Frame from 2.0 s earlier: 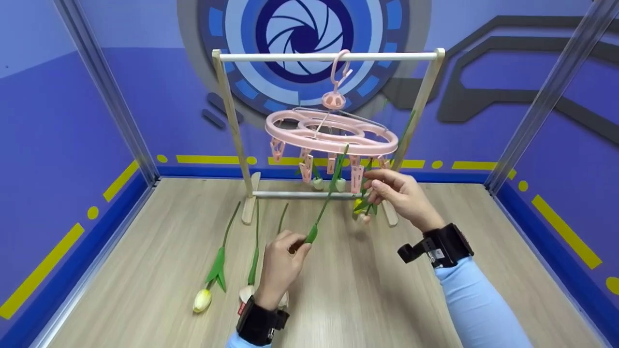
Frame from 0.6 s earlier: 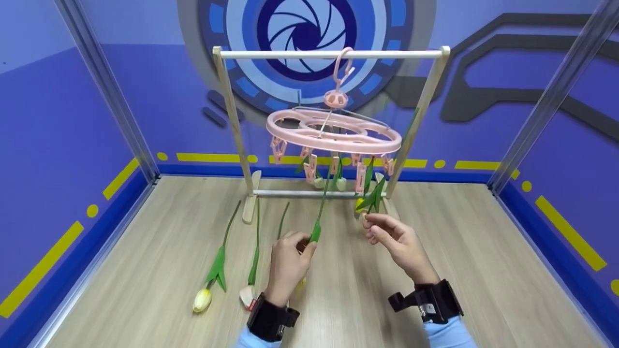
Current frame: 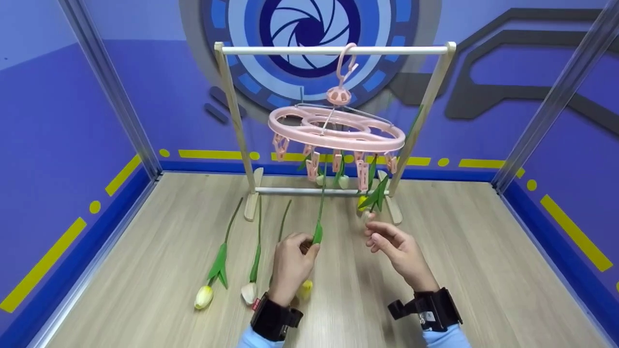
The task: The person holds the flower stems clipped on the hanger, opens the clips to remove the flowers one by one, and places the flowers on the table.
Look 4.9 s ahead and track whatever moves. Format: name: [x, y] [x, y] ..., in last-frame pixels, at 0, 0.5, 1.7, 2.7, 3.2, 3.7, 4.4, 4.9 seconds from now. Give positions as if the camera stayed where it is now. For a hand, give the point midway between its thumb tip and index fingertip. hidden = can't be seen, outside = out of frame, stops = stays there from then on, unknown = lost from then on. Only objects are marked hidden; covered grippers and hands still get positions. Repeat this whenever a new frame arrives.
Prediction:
pale yellow tulip: [318, 235] [319, 237] [315, 251] [319, 256] [318, 223] stops
left hand: [321, 247] [321, 247] [314, 261] [315, 264] [330, 255] [349, 235] [372, 203] [369, 204]
right hand: [372, 235] [370, 237] [362, 245] [366, 244] [386, 226] [408, 184] [404, 160] [398, 168]

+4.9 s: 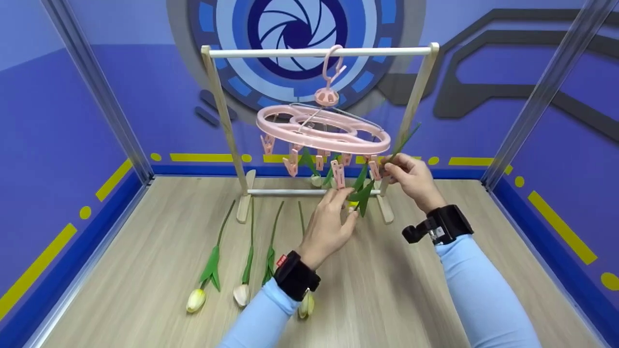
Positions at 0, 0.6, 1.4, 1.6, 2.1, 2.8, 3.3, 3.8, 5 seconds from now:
pinkish white tulip: [368, 189] [359, 196] [345, 208] [343, 209] [338, 213] [335, 214] [329, 213] stops
left hand: [358, 204] [359, 209] [350, 221] [348, 223] [344, 226] [338, 228] [333, 226] stops
right hand: [387, 168] [375, 181] [356, 189] [354, 189] [356, 187] [346, 183] [337, 183] [338, 186] [344, 192]

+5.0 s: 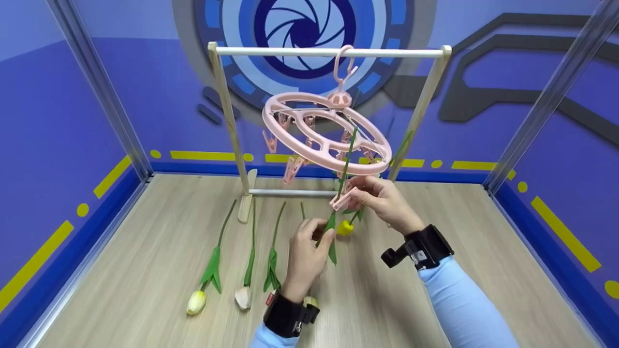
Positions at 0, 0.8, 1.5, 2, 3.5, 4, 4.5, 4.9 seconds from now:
pinkish white tulip: [333, 218] [333, 221] [334, 220] [333, 221] [335, 222] [339, 226] [347, 230] [351, 234]
left hand: [337, 231] [338, 232] [338, 233] [338, 233] [339, 235] [343, 237] [350, 242] [355, 247]
right hand: [351, 195] [355, 196] [357, 195] [359, 193] [369, 183] [380, 185] [399, 202] [405, 212]

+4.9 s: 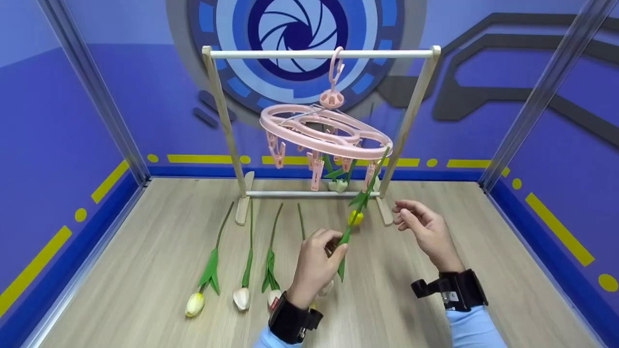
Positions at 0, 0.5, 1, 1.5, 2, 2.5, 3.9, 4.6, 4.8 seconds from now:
pinkish white tulip: [347, 233] [355, 241] [357, 248] [348, 253] [339, 256] [335, 260] [343, 270] stops
left hand: [351, 245] [358, 254] [359, 260] [352, 264] [341, 262] [333, 265] [339, 261] [377, 238] [391, 226]
right hand: [400, 211] [405, 222] [405, 225] [405, 226] [400, 229] [388, 236] [391, 235] [399, 216] [402, 204]

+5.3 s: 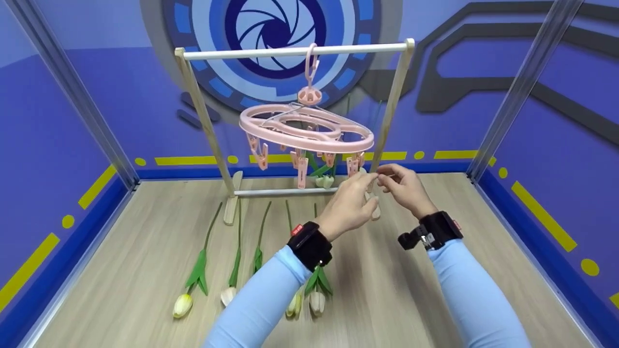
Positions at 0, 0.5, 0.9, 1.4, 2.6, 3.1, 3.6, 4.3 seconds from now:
bright yellow tulip: [351, 181] [354, 175] [343, 171] [335, 170] [352, 203] [352, 209] [348, 211] [348, 215]
left hand: [381, 190] [363, 174] [349, 171] [341, 168] [344, 168] [350, 182] [346, 186] [339, 193]
right hand: [380, 176] [364, 172] [353, 170] [347, 179] [351, 196] [351, 201] [352, 214] [350, 224]

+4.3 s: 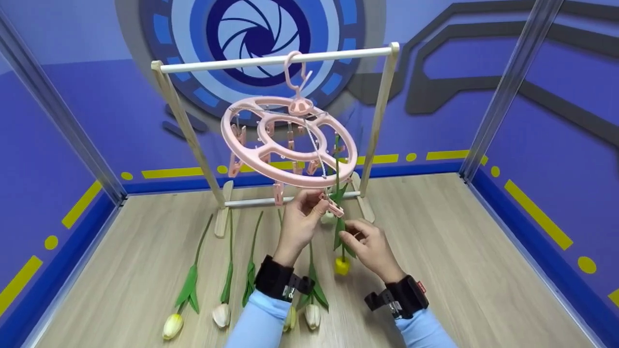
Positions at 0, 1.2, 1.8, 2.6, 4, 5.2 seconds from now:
bright yellow tulip: [340, 222] [340, 225] [341, 225] [340, 225] [345, 219] [376, 212]
right hand: [342, 233] [343, 234] [343, 234] [344, 235] [349, 233] [377, 224]

